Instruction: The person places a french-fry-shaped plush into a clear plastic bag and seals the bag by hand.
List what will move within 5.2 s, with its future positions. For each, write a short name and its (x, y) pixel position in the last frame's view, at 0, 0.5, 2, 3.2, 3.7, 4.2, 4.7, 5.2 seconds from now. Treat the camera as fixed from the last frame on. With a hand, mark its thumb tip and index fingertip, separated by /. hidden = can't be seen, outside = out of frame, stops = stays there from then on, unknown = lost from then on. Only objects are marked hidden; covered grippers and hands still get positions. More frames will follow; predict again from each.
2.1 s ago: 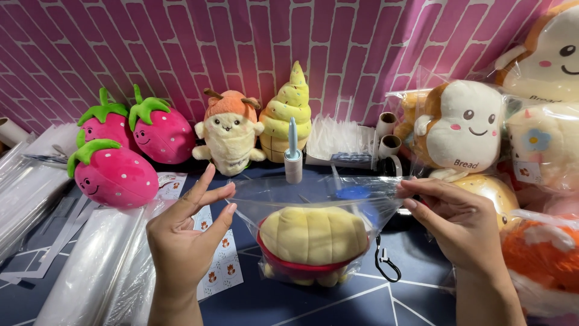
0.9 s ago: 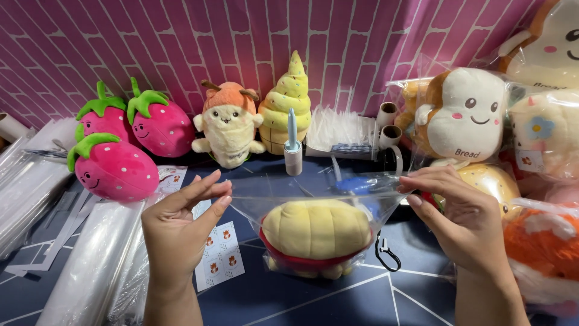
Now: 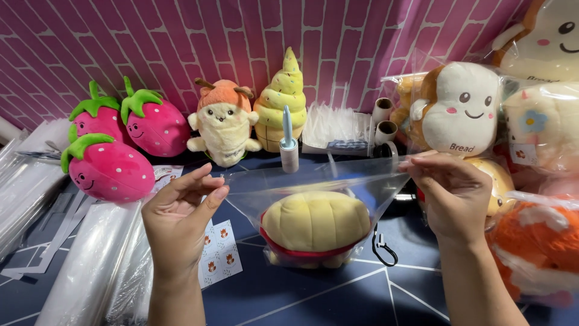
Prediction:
french-fry plush in clear plastic bag: (315, 225) (313, 224) (314, 227) (312, 230) (310, 226) (312, 241) (315, 239) (300, 204)
left hand: (226, 190)/(207, 166) (224, 188)/(222, 166) (231, 183)/(223, 167) (237, 198)/(244, 168) (233, 193)/(252, 179) (235, 204)/(239, 219) (249, 206)/(237, 217) (226, 192)/(225, 196)
right hand: (411, 169)/(417, 163) (408, 164)/(403, 157) (405, 168)/(400, 165) (390, 185)/(380, 184) (387, 177)/(379, 171) (393, 184)/(386, 174) (397, 179)/(398, 174) (399, 186)/(403, 179)

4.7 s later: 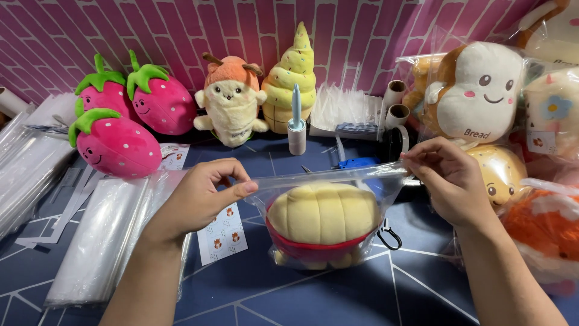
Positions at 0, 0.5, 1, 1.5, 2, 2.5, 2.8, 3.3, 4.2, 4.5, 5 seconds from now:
french-fry plush in clear plastic bag: (322, 220) (309, 184) (304, 214) (299, 198) (299, 206) stops
left hand: (257, 184)/(245, 195) (234, 170)/(233, 174) (254, 270)/(254, 277) (244, 265)/(250, 255) (244, 264)/(245, 272) (244, 264)/(245, 274) (245, 263)/(245, 273) (293, 279)/(299, 269) (252, 262)/(245, 257) (266, 277)/(264, 268) (257, 258)/(253, 261)
right hand: (408, 163)/(411, 158) (411, 170)/(417, 163) (383, 245)/(381, 243) (373, 253)/(365, 245) (371, 250)/(366, 241) (363, 258)/(357, 249) (362, 256)/(358, 255) (362, 255)/(358, 252) (370, 247)/(364, 247) (370, 246)/(364, 247) (363, 253)/(357, 254)

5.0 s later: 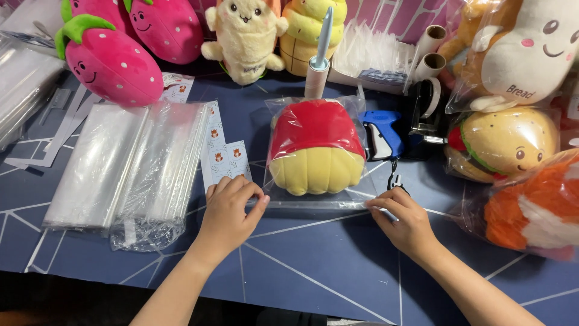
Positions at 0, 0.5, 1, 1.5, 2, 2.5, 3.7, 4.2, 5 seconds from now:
french-fry plush in clear plastic bag: (317, 149) (316, 153) (315, 154) (317, 156) (320, 157) (318, 161) (312, 155) (312, 155) (311, 140)
left hand: (266, 198)/(260, 201) (274, 207)/(274, 206) (261, 208)/(259, 204) (257, 212)/(268, 211) (281, 219)/(272, 208) (271, 212)/(268, 212) (271, 215)/(257, 215) (266, 219)/(272, 213) (267, 202)/(292, 191)
right hand: (373, 204)/(368, 204) (375, 205)/(370, 205) (376, 206)/(373, 205) (378, 209)/(380, 203) (382, 213)/(380, 204) (383, 216)/(382, 210) (367, 191)/(385, 197) (374, 178)/(385, 186) (371, 157)/(381, 164)

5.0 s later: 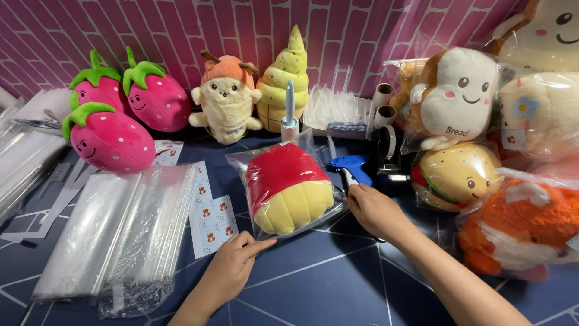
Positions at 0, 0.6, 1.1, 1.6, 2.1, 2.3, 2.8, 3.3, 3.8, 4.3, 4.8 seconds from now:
right hand: (345, 199)/(355, 204) (373, 186)/(379, 191) (399, 168)/(396, 177) (401, 168)/(404, 178) (400, 187)/(404, 196) (396, 188)/(399, 196) (397, 190)/(399, 197) (352, 223)/(352, 225) (342, 214)/(341, 211) (340, 202)/(345, 189) (334, 194)/(349, 202)

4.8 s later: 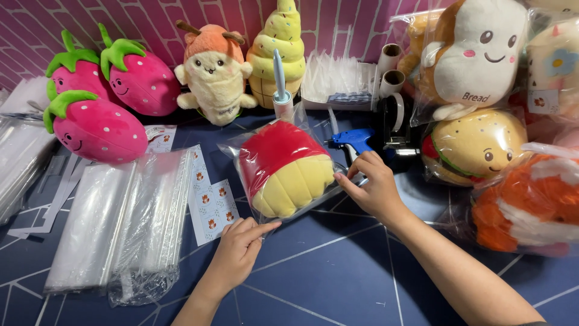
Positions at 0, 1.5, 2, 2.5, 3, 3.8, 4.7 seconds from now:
left hand: (258, 235)/(280, 223) (266, 246)/(278, 247) (266, 245)/(279, 247) (265, 244)/(277, 246) (262, 249)/(269, 254) (268, 241)/(265, 240) (267, 236)/(265, 240)
right hand: (336, 174)/(351, 182) (409, 142)/(409, 155) (407, 159)/(407, 169) (403, 161)/(404, 169) (315, 232)/(317, 228) (298, 224)/(293, 215) (298, 223)/(291, 220)

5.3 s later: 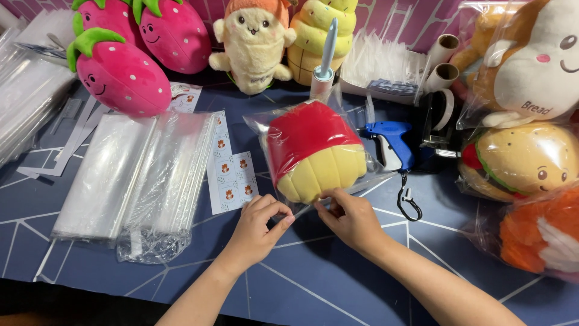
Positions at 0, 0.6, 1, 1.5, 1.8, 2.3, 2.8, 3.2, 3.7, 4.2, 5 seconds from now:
french-fry plush in clear plastic bag: (316, 152) (315, 152) (314, 151) (314, 151) (317, 154) (333, 184) (324, 166) (323, 159) (326, 164) (365, 187) (571, 245)
orange fox plush in clear bag: (542, 230) (542, 230) (542, 230) (542, 230) (542, 230) (542, 230) (542, 230) (542, 230) (542, 230) (542, 230) outside
left hand: (292, 217)/(290, 220) (291, 216)/(287, 220) (291, 215)/(287, 220) (289, 217)/(286, 219) (270, 219)/(274, 206) (234, 205)/(223, 185) (271, 184)/(268, 124) (300, 143)/(281, 122) (280, 153)/(280, 135) (316, 189)/(318, 163) (501, 265)/(489, 219)
right hand: (320, 207)/(322, 198) (319, 207)/(322, 201) (317, 205)/(325, 203) (330, 204)/(330, 200) (371, 194)/(373, 179) (424, 194)/(422, 194) (422, 111)/(412, 106) (353, 168)/(359, 145) (357, 169)/(358, 160) (405, 204)/(408, 188) unknown

